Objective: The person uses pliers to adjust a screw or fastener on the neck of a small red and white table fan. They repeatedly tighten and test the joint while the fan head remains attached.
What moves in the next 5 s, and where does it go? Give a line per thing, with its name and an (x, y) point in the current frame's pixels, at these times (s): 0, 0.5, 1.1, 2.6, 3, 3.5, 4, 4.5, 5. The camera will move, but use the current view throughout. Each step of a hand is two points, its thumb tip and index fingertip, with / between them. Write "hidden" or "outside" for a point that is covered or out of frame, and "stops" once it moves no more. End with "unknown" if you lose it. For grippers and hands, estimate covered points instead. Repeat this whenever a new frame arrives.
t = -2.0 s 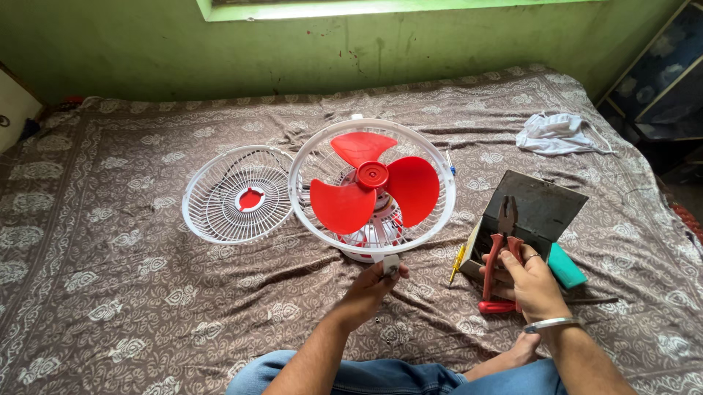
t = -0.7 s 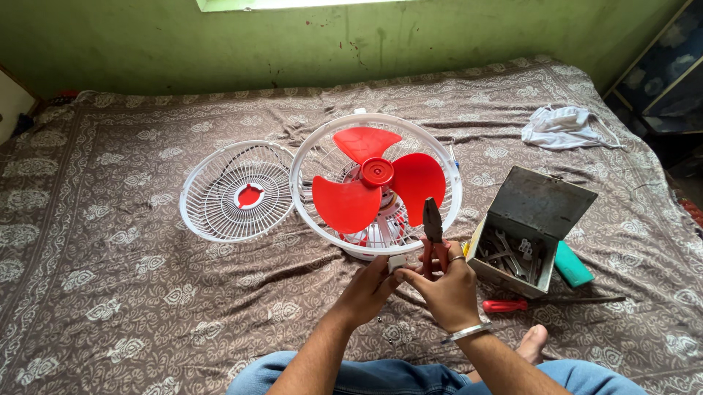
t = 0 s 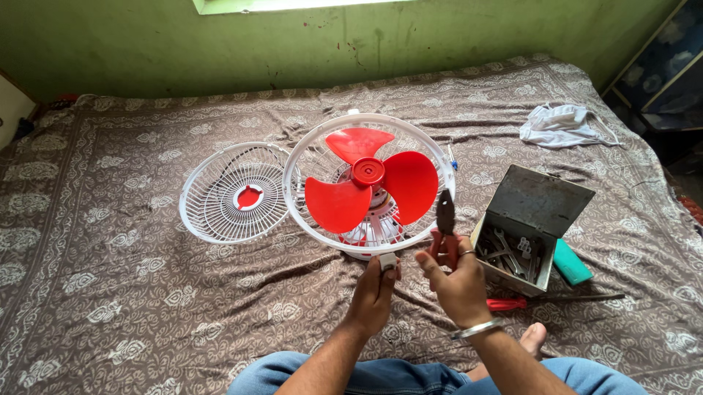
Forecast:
red-handled pliers: (445, 234) (471, 238) (451, 250) (433, 248) (430, 246) (425, 245) (426, 248) (426, 248) (436, 249)
red and white table fan: (369, 187) (376, 192) (378, 194) stops
left hand: (391, 268)/(396, 265) (400, 276)/(401, 269) (403, 279)/(402, 269) (406, 283)/(404, 276) stops
right hand: (420, 255)/(434, 244) (472, 247)/(459, 240) (456, 263)/(468, 250) (457, 258)/(447, 247) (452, 253)/(461, 237) (441, 259)/(468, 241) (457, 255)/(475, 257) (451, 256)/(469, 250) (451, 262)/(474, 256)

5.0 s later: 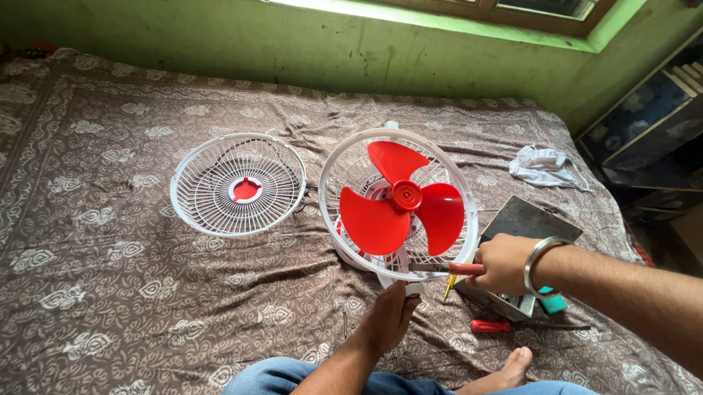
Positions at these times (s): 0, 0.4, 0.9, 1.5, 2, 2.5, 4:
red-handled pliers: (453, 269) (446, 265) (430, 264) (448, 263) (432, 260) (459, 266) (455, 263)
right hand: (469, 283)/(488, 279) (475, 276)/(489, 271) (460, 280)/(476, 274) (470, 278)/(492, 276) (453, 274)/(475, 268) (475, 281)/(493, 280) (480, 278)/(498, 274)

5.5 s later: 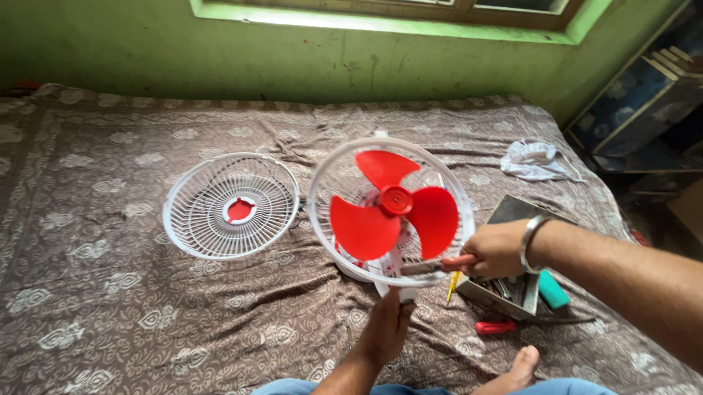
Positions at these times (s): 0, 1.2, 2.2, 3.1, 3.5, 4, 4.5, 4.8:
red-handled pliers: (445, 264) (435, 263) (421, 266) (408, 266) (408, 269) (423, 272) (427, 271) (428, 269)
left hand: (409, 303)/(406, 286) (419, 305)/(415, 293) (417, 304)/(413, 294) (415, 300)/(408, 299) (415, 301)/(410, 296) (425, 306)/(417, 302) stops
right hand: (465, 272)/(477, 273) (470, 259)/(478, 256) (457, 272)/(469, 264) (434, 268)/(442, 258) (440, 269)/(447, 259) (442, 268)/(446, 258) (460, 282)/(462, 272) (472, 282)/(470, 273)

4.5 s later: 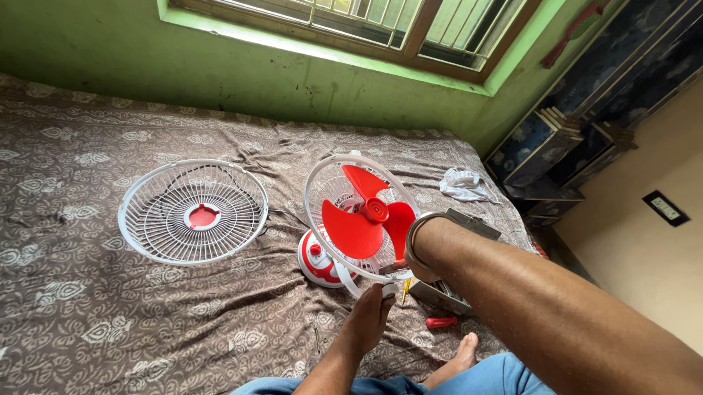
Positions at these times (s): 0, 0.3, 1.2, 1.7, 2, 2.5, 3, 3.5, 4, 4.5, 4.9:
red-handled pliers: (395, 266) (396, 264) (407, 262) (415, 268) (414, 265) (392, 268) (404, 269) (413, 274) (409, 277) (406, 274) (419, 284)
left hand: (392, 297)/(386, 294) (391, 297)/(386, 293) (389, 297)/(384, 292) (385, 303)/(383, 288) (386, 302)/(382, 287) (390, 300)/(387, 287) (391, 297)/(385, 292) (393, 304)/(385, 299) (386, 310)/(383, 302) (380, 315)/(383, 297) (385, 291)/(397, 269)
right hand: (425, 271)/(423, 267) (434, 272)/(429, 267) (446, 263)/(431, 266) (446, 277)/(440, 273) (436, 273)/(444, 271) (420, 277)/(418, 272) (439, 279)/(413, 274) (453, 287)/(418, 279) (448, 293)/(447, 286) (444, 282)/(441, 274) (446, 291)/(435, 280)

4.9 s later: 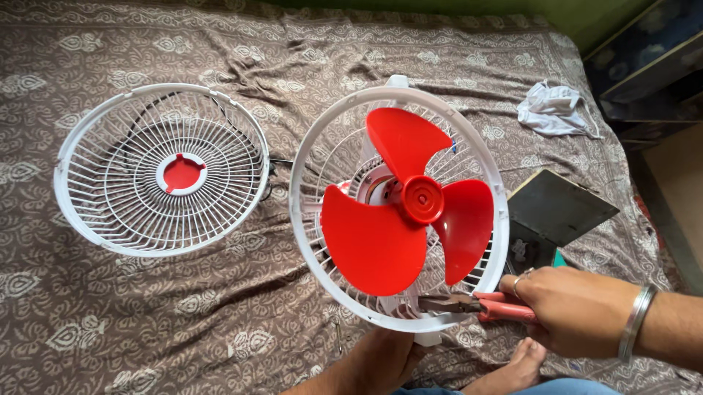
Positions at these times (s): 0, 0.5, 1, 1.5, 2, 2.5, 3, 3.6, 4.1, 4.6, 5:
red-handled pliers: (479, 305) (476, 294) (446, 287) (460, 288) (456, 287) (456, 288) (455, 290) (461, 306) (466, 304) (464, 304) (488, 283)
left hand: (430, 345)/(455, 316) (423, 339)/(421, 320) (419, 336)/(412, 326) (424, 339)/(416, 327) (424, 338)/(416, 326) (424, 338)/(418, 325) (424, 337)/(417, 326) (427, 337)/(417, 327) (428, 338)/(421, 326) (424, 337)/(420, 324) (423, 336)/(415, 326)
right hand: (526, 332)/(506, 303) (521, 316)/(494, 291) (513, 308)/(510, 298) (537, 309)/(520, 300) (526, 311)/(528, 304) (517, 316)/(526, 306) (516, 321)/(512, 307) (527, 360)/(536, 339) (540, 356)/(542, 338) (506, 337)/(534, 328) (522, 326)/(524, 329)

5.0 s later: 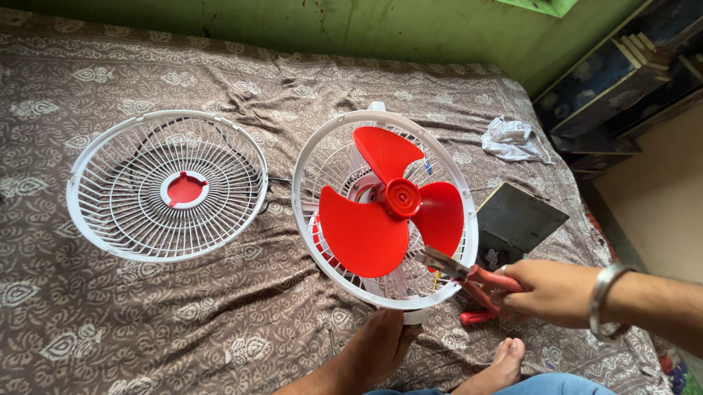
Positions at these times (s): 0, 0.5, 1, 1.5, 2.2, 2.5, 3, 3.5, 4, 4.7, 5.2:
red-handled pliers: (470, 275) (518, 312) (459, 370) hidden hidden hidden hidden (435, 339) stops
red and white table fan: (386, 212) (393, 217) (396, 215) (399, 213) (390, 214) (390, 215) (393, 217) (391, 213) (392, 212) (425, 222) (425, 222)
small dark metal bolt: hidden hidden hidden hidden hidden hidden hidden hidden hidden (405, 326) (407, 346)
left hand: (416, 328)/(409, 320) (417, 337)/(419, 317) (421, 334)/(425, 315) (424, 341)/(431, 320) (422, 342)/(433, 309) (422, 343)/(433, 313) (427, 339)/(441, 313) (426, 338)/(431, 310) (420, 337)/(422, 328) (408, 349)/(400, 346) (420, 366)/(411, 363)
right hand: (501, 307)/(503, 313) (517, 340)/(503, 340) (462, 369)/(460, 363) (468, 318)/(469, 303) (413, 299)/(418, 297) (424, 299)/(414, 299) (433, 309)/(420, 307) (428, 297)/(419, 292) (415, 291)/(415, 285) (456, 306)/(455, 297) (416, 342)/(402, 330)

